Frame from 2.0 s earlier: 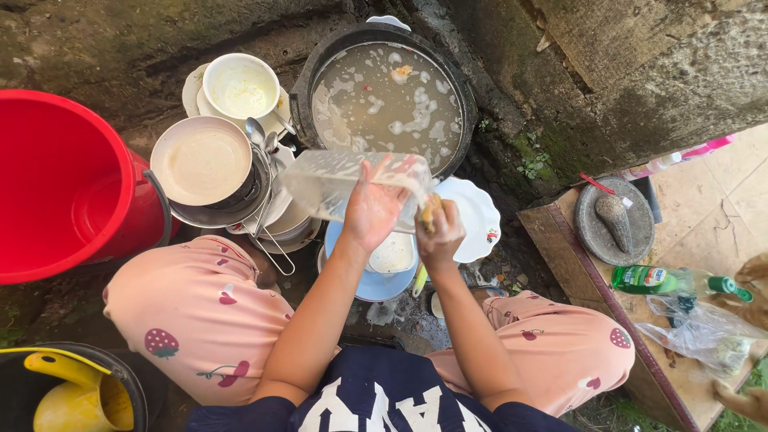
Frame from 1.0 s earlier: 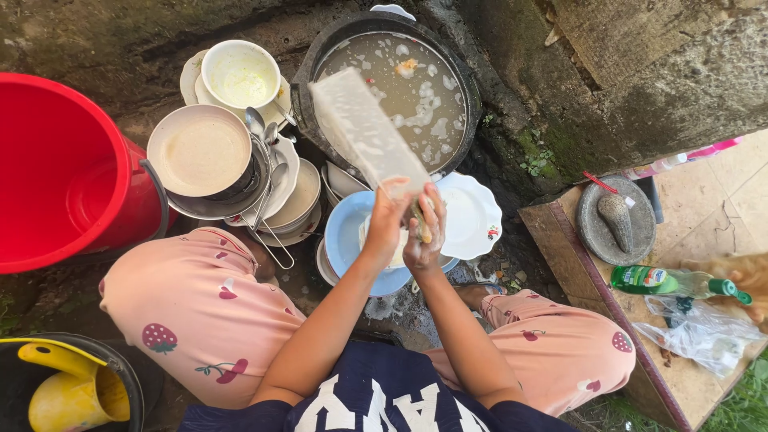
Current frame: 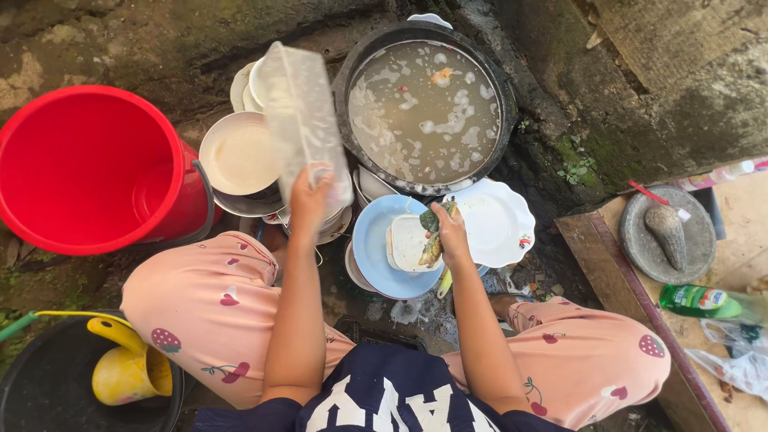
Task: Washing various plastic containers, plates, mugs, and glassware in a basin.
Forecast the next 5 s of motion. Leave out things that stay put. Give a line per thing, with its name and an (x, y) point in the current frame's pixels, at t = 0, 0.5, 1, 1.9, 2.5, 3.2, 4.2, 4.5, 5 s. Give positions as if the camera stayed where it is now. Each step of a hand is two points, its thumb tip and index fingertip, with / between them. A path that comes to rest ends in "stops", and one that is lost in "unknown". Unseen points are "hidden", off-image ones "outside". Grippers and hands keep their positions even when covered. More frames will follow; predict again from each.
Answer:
clear rectangular plastic container: (305, 130) (241, 164) stops
yellow-green sponge: (434, 233) (441, 224) (419, 248) stops
green dish soap bottle: (714, 304) (714, 304) (714, 304) (747, 319) outside (505, 272) (491, 269) (494, 270) (495, 275)
left hand: (330, 176)/(329, 167) (280, 180)/(271, 177) (300, 172)/(275, 159) (536, 260)/(546, 250) (508, 255)/(511, 245) (481, 281)/(488, 269) (458, 256)/(470, 257) stops
right hand: (439, 202)/(435, 207) (458, 211)/(435, 212) (413, 260)/(426, 229) (729, 311)/(751, 333) outside (480, 282)/(492, 256) (495, 292)/(498, 265) (492, 287)/(497, 265) (485, 291)/(493, 268)

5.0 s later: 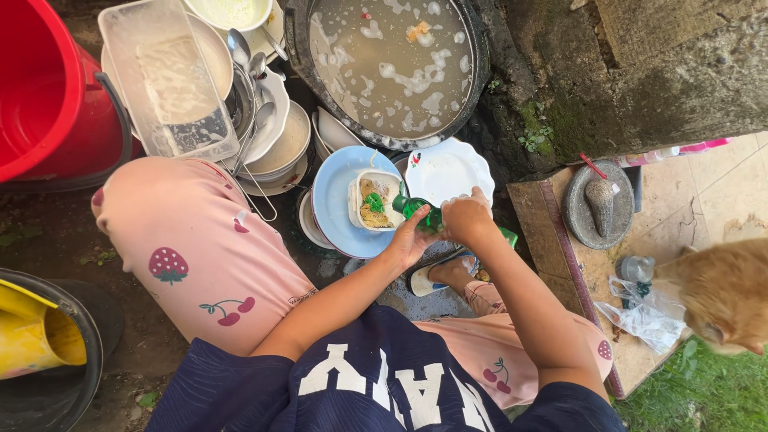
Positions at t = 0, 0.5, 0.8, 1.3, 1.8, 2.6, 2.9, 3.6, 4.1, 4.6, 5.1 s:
yellow-green sponge: (374, 204) (374, 204) (374, 204) (374, 204) (374, 204) (374, 204) (374, 204) (374, 204) (374, 204) (388, 148) (405, 98)
green dish soap bottle: (456, 224) (452, 221) (466, 228) (498, 262) (643, 304) (649, 311) (655, 301) (656, 282) stops
small white square tub: (377, 200) (377, 200) (377, 200) (377, 200) (377, 200) (377, 200) (377, 200) (377, 200) (365, 189) (393, 143) (405, 97)
left hand: (424, 208)/(430, 209) (436, 207)/(433, 182) (458, 256)/(453, 235) (495, 260)/(493, 249) (624, 316)/(634, 294) (628, 318)/(644, 295) (599, 311)/(612, 275) (445, 203)/(438, 200) (340, 180)/(333, 163) (343, 153)/(332, 139) (346, 151)/(341, 142)
right hand: (443, 241)/(452, 219) (445, 200)/(458, 168) (493, 179)/(501, 171) (544, 221)/(551, 222) (674, 300)/(681, 312) (672, 314)/(676, 316) (663, 298)/(685, 306) (625, 236)/(636, 231) (381, 191)/(397, 195) (411, 161)/(410, 159) (419, 105)/(428, 103)

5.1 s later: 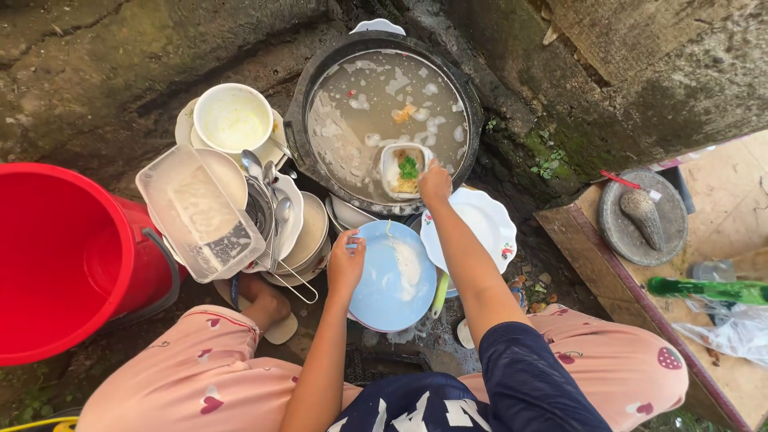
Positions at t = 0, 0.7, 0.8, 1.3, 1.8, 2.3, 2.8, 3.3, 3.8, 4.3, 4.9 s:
yellow-green sponge: (407, 172) (400, 243) (403, 250) (400, 258) (409, 256) (412, 261) (412, 258) (413, 268) (420, 268) stops
small white square tub: (407, 170) (402, 234) (405, 243) (416, 259) (424, 261) (419, 257) (426, 262) (427, 263) (444, 269) (448, 269) (455, 273)
left hand: (363, 241)/(357, 233) (380, 245)/(367, 220) (380, 252)/(372, 226) (390, 259)/(388, 237) (400, 262)/(396, 236) (396, 259)/(391, 237) (402, 263)/(398, 239) (401, 263)/(400, 242) (413, 265)/(410, 241) (413, 266)/(412, 242) (419, 270)/(417, 243)
right hand: (422, 172)/(430, 167) (424, 233)/(434, 222) (425, 236)/(433, 214) (406, 265)/(396, 242) (405, 264)/(400, 245) (427, 271)/(408, 236) (415, 244)/(421, 241) (418, 264)/(416, 259) (425, 271)/(417, 259) (436, 285)/(416, 260) (435, 281)/(422, 252)

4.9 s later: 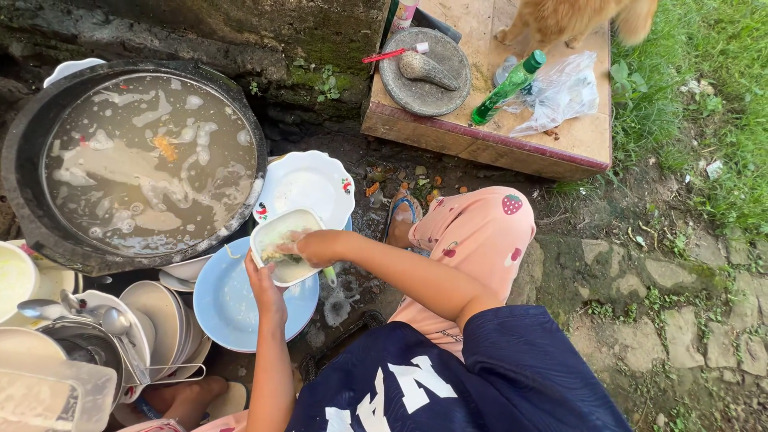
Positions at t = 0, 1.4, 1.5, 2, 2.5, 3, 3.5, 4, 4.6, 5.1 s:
yellow-green sponge: (284, 254) (280, 254) (283, 259) (277, 277) (276, 277) (266, 283) (269, 314) (269, 310) (260, 291) (259, 276)
small white square tub: (288, 247) (281, 255) (280, 259) (271, 278) (276, 277) (253, 287) stops
left hand: (271, 265)/(255, 245) (271, 270)/(252, 249) (270, 274)/(250, 253) (258, 286)/(243, 274) (262, 280)/(239, 277) (166, 220)/(139, 214) (167, 222)/(164, 225) (194, 208)/(187, 208) (134, 184)/(135, 185) (58, 208)/(32, 204)
right hand: (304, 258)/(272, 245) (295, 263)/(265, 237) (308, 267)/(271, 246) (282, 296)/(270, 251) (280, 276)/(266, 264) (267, 293)/(248, 279) (267, 325)/(260, 309) (273, 321)/(252, 301) (276, 300)/(254, 274) (269, 282)/(255, 257)

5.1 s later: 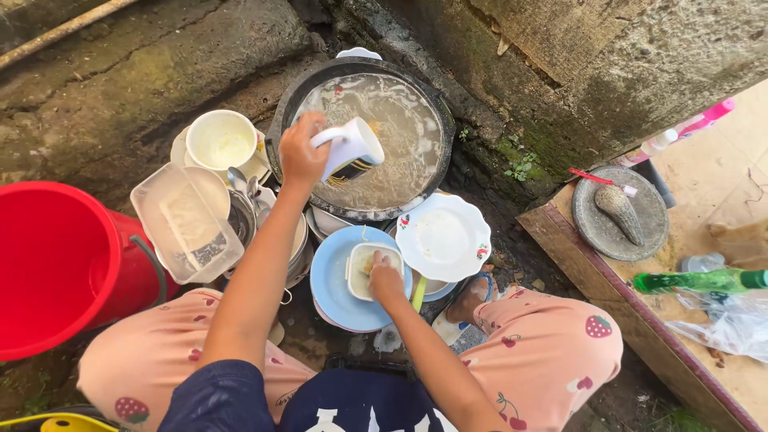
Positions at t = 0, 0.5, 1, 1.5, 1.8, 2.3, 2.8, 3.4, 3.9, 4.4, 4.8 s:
yellow-green sponge: (371, 266) (398, 203) hidden hidden hidden hidden hidden hidden hidden hidden hidden
white printed mug: (352, 150) (349, 211) (369, 227) (368, 206) (360, 218) (370, 220) (361, 219) (355, 227) (356, 230) (361, 231) (372, 235)
left hand: (330, 133)/(322, 123) (308, 182)/(309, 198) (371, 202)/(342, 209) (354, 213)/(331, 180) (339, 197)/(343, 199) (355, 214)/(341, 192) (353, 208)/(338, 201) (351, 214)/(336, 214) (355, 212)/(344, 218) (349, 214)/(355, 216) (360, 230)/(359, 206)
right hand: (374, 277)/(380, 251) (399, 217)/(419, 192) (366, 215)/(363, 206) (378, 207)/(368, 202) (350, 239)/(354, 224) (378, 217)/(370, 213) (380, 211)/(367, 200) (362, 229)/(352, 216) (361, 243)/(356, 218) (355, 250)/(365, 235) (377, 236)/(371, 227)

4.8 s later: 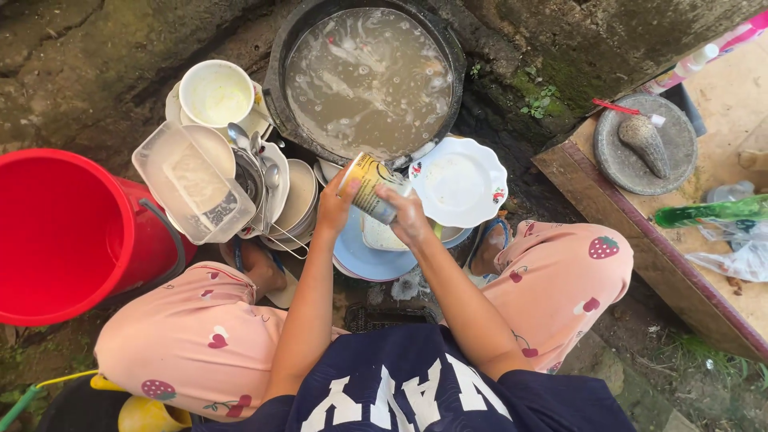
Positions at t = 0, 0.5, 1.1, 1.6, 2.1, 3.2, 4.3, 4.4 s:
yellow-green sponge: hidden hidden (406, 174) (393, 162) (371, 181) (415, 163) (389, 207) (399, 208)
white printed mug: (374, 188) (373, 188) (358, 177) (352, 174) (359, 169) (386, 167) (365, 188) (374, 194)
left hand: (361, 184)/(357, 156) (346, 180)/(354, 164) (335, 174)/(328, 165) (331, 182)/(319, 172) (328, 182)/(325, 166) (359, 179)/(366, 162) (368, 167)/(373, 164) (367, 170)/(369, 167)
right hand: (380, 189)/(372, 179) (394, 182)/(373, 171) (395, 168)/(396, 158) (378, 183)/(392, 147) (362, 196)/(366, 165) (410, 160)/(413, 129) (389, 181)/(373, 173) (399, 179)/(379, 173)

